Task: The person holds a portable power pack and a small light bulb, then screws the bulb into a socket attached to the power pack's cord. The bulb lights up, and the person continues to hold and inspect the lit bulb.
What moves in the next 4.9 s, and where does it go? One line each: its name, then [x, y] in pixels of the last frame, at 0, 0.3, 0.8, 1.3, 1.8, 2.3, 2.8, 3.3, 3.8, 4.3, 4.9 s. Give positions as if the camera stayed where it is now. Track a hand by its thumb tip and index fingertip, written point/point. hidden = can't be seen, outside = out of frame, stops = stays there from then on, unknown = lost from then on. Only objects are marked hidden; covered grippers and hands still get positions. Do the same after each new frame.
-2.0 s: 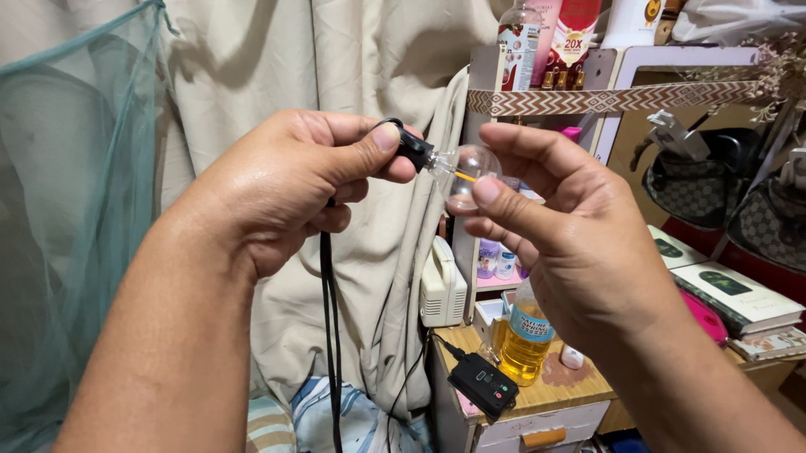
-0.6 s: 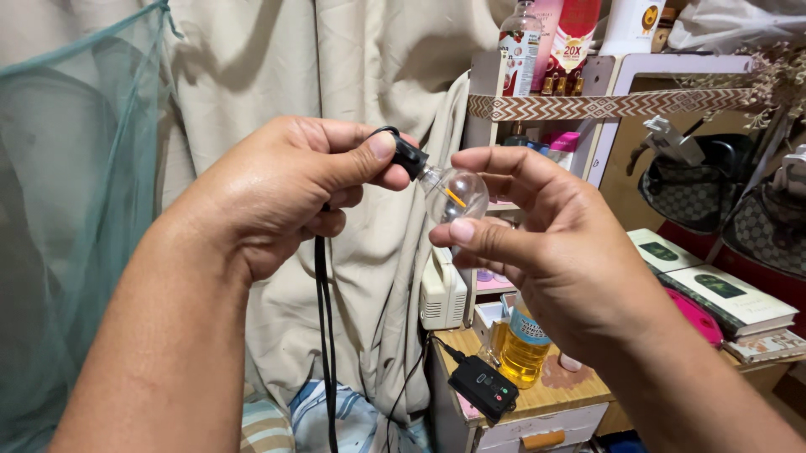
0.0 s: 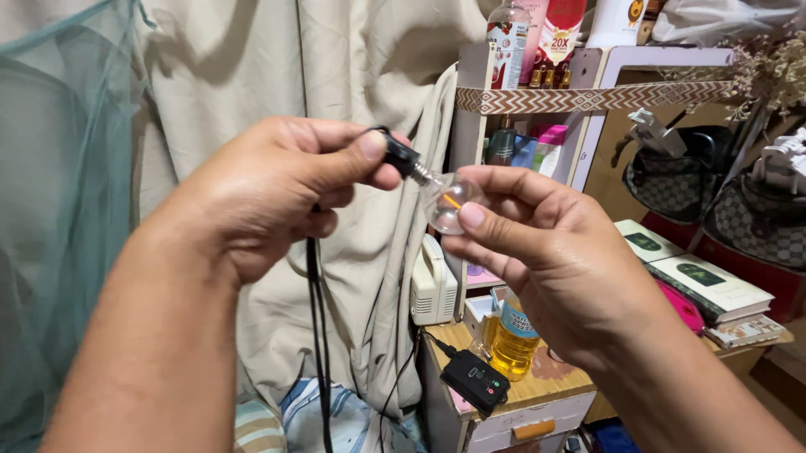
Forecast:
black bulb socket with cord: [399, 155] [387, 155] [397, 168] [422, 200] [444, 245] [469, 288] [474, 319] [473, 330] [463, 329] [454, 321] [438, 321]
small clear globe light bulb: [452, 203] [462, 200] [473, 208] [468, 243] [472, 269] [490, 329] [526, 383] [534, 381] [536, 383] [542, 382] [549, 381]
left hand: [378, 149]/[397, 158] [368, 148]/[379, 170] [375, 153]/[392, 169] [404, 191]/[418, 202] [431, 238]/[440, 246] [460, 281]/[466, 293] [468, 311]/[475, 322] [465, 323]/[471, 332] [456, 322]/[463, 330] [448, 315]/[453, 323] [432, 315]/[440, 322]
right hand: [474, 207]/[462, 182] [488, 205]/[478, 189] [509, 207]/[481, 210] [495, 252]/[474, 249] [493, 280]/[474, 278] [507, 337]/[490, 339] [539, 385]/[527, 391] [546, 384]/[540, 387] [552, 390]/[550, 387] [485, 394]/[476, 381] [484, 388]/[469, 364]

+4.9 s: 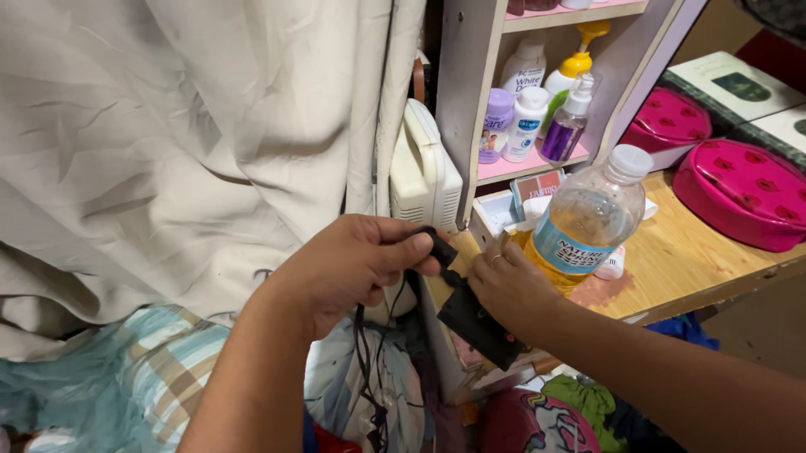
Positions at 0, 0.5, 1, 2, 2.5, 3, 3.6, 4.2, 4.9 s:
black bulb socket with cord: [440, 249] [436, 208] outside hidden hidden hidden hidden hidden hidden
small clear globe light bulb: [480, 260] [467, 254] [567, 157] hidden hidden hidden hidden hidden hidden
left hand: [427, 242]/[442, 248] [415, 203]/[431, 216] outside unknown
right hand: [503, 303]/[484, 273] [441, 275]/[455, 248] [610, 124]/[545, 110] unknown

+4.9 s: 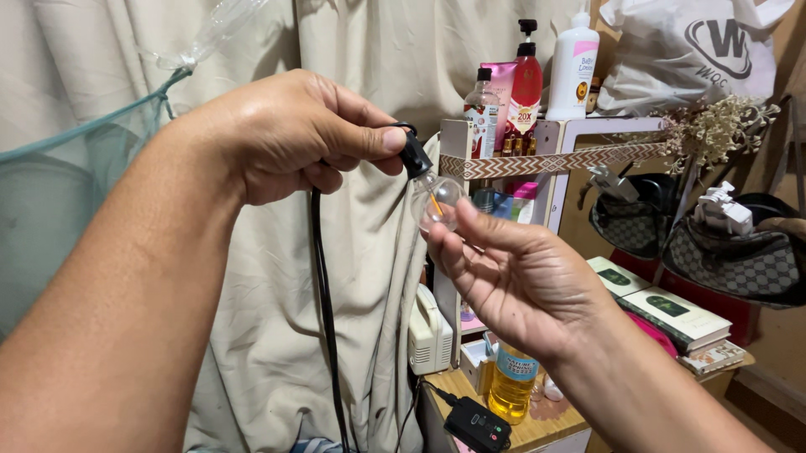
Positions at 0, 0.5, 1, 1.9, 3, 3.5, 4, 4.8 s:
black bulb socket with cord: [414, 155] [413, 158] [414, 159] [410, 183] [422, 191] [436, 170] [449, 145] [448, 155]
small clear globe light bulb: [437, 204] [434, 206] [439, 206] [439, 222] [459, 229] [469, 200] [469, 186] [458, 204]
left hand: [402, 143]/[404, 151] [399, 146]/[403, 151] [399, 147]/[404, 153] [393, 172]/[398, 177] [405, 174]/[406, 186] [430, 150]/[436, 167] [445, 118]/[440, 153] [450, 133]/[439, 154]
right hand: [479, 196]/[452, 211] [478, 191]/[453, 218] [481, 193]/[445, 220] [478, 194]/[445, 243] [483, 182]/[449, 229] [491, 177]/[458, 198] [503, 155]/[449, 180] [457, 182]/[445, 208]

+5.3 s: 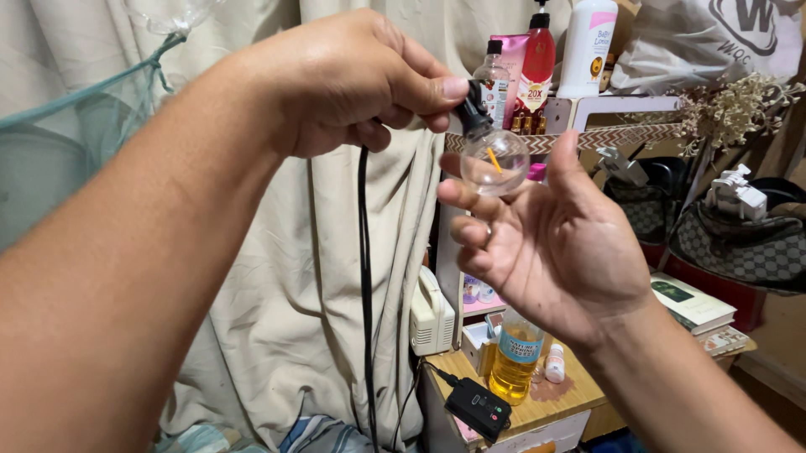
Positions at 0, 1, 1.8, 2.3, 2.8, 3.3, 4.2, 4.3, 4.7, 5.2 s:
black bulb socket with cord: [472, 111] [490, 133] [461, 156] [463, 157] [472, 151] [482, 151] [519, 158] [521, 158] [511, 163] [511, 171]
small clear globe light bulb: [494, 161] [502, 189] [469, 205] [477, 203] [482, 200] [500, 199] [539, 204] [541, 205] [529, 208] [522, 220]
left hand: [464, 93]/[464, 109] [473, 109]/[467, 114] [451, 139]/[456, 140] [456, 141]/[457, 146] [468, 133]/[477, 132] [475, 137]/[485, 136] [511, 140]/[522, 133] [516, 138]/[528, 131] [507, 143]/[519, 135] [510, 151]/[520, 149]
right hand: [571, 133]/[463, 168] [476, 218]/[507, 183] [488, 205]/[455, 216] [489, 195]/[463, 206] [524, 184]/[468, 200] [579, 177]/[478, 201] [589, 180]/[512, 232] [589, 180]/[514, 234] [565, 175]/[508, 238] [528, 186]/[512, 248]

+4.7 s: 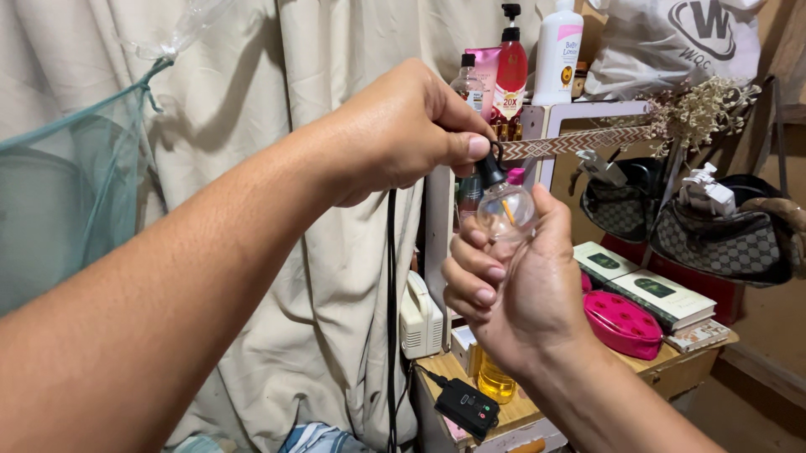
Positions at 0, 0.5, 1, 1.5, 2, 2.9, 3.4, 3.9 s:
black bulb socket with cord: [489, 170] [489, 178] [507, 188] [495, 200] [500, 180] [509, 203] [507, 183] [501, 187]
small clear globe light bulb: [506, 213] [501, 224] [523, 231] [499, 246] [512, 226] [513, 245] [520, 223] [520, 222]
left hand: [484, 152]/[496, 144] [487, 159]/[496, 157] [504, 171]/[507, 170] [496, 183]/[506, 168] [498, 171]/[504, 166] [511, 199]/[517, 172] [518, 167]/[500, 178] [512, 170]/[496, 181]
right hand: [539, 180]/[488, 242] [506, 191]/[491, 251] [566, 183]/[518, 225] [492, 229]/[475, 241] [547, 186]/[503, 220] [510, 226]/[492, 239] [560, 184]/[520, 221] [552, 181]/[520, 228]

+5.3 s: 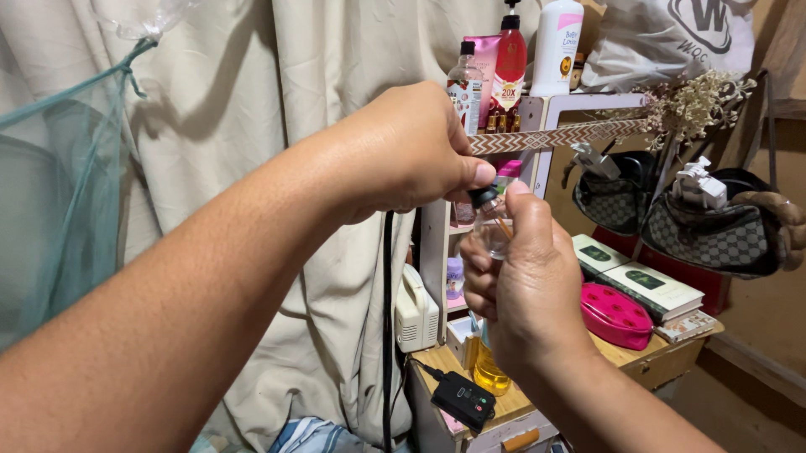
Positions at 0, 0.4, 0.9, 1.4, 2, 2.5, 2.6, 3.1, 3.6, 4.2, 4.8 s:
black bulb socket with cord: [482, 194] [483, 193] [486, 196] [491, 206] [480, 213] [483, 202] [482, 201] [486, 204] [479, 216] [471, 206] [469, 196]
small clear globe light bulb: [497, 229] [495, 230] [492, 246] [489, 250] [485, 256] [495, 237] [496, 242] [499, 243] [490, 251] [482, 246] [483, 234]
left hand: [489, 181]/[465, 185] [488, 178]/[462, 188] [505, 213]/[454, 207] [503, 211]/[489, 189] [493, 214]/[476, 196] [492, 200]/[461, 212] [493, 203]/[464, 208] [494, 206]/[458, 213] [484, 212]/[435, 219] [483, 197]/[452, 216] [469, 184]/[461, 196]
right hand: [521, 184]/[493, 223] [516, 187]/[489, 222] [521, 192]/[497, 254] [506, 218]/[477, 259] [497, 218]/[471, 262] [530, 196]/[497, 249] [528, 198]/[498, 253] [521, 200]/[490, 249] [508, 209]/[471, 249] [498, 209]/[457, 241] [506, 194]/[471, 236]

